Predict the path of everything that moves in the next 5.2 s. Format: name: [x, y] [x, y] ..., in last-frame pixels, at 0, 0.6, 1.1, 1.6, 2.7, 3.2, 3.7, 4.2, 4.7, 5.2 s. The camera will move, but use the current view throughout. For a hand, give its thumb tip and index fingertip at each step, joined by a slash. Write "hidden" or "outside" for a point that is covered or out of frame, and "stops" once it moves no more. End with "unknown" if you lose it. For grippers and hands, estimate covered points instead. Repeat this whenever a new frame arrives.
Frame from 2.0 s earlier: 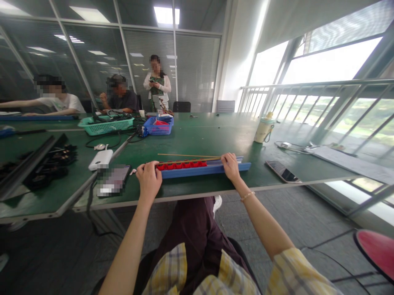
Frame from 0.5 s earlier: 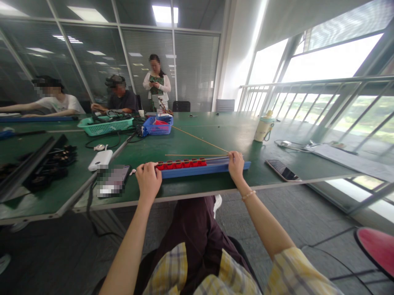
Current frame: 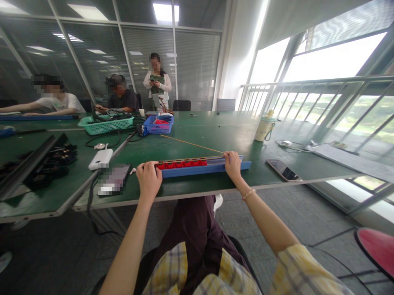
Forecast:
left hand: [157, 169]/[158, 164] [157, 169]/[158, 164] [157, 169]/[158, 164] [157, 169]/[160, 162] [158, 169]/[155, 156] [158, 169]/[157, 158] stops

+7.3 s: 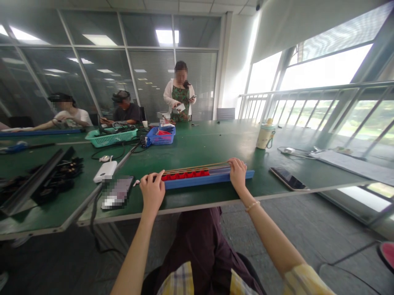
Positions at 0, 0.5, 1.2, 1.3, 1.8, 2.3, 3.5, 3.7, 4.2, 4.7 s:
right hand: [231, 163]/[227, 163] [237, 162]/[232, 163] [232, 163]/[228, 163] [232, 162]/[227, 162] [227, 162]/[222, 162] [228, 166]/[223, 167] [223, 165]/[225, 169] [222, 165]/[226, 169] [224, 159]/[231, 166] [225, 157]/[234, 165]

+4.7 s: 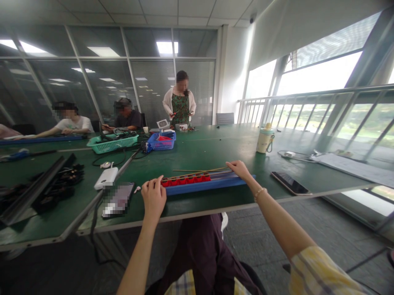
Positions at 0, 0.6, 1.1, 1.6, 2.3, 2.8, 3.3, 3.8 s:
right hand: [226, 162]/[235, 169] [233, 158]/[237, 167] [236, 156]/[239, 166] [230, 158]/[233, 168] [227, 166]/[226, 167] [231, 169]/[227, 172] [230, 169]/[227, 171] [230, 166]/[225, 167]

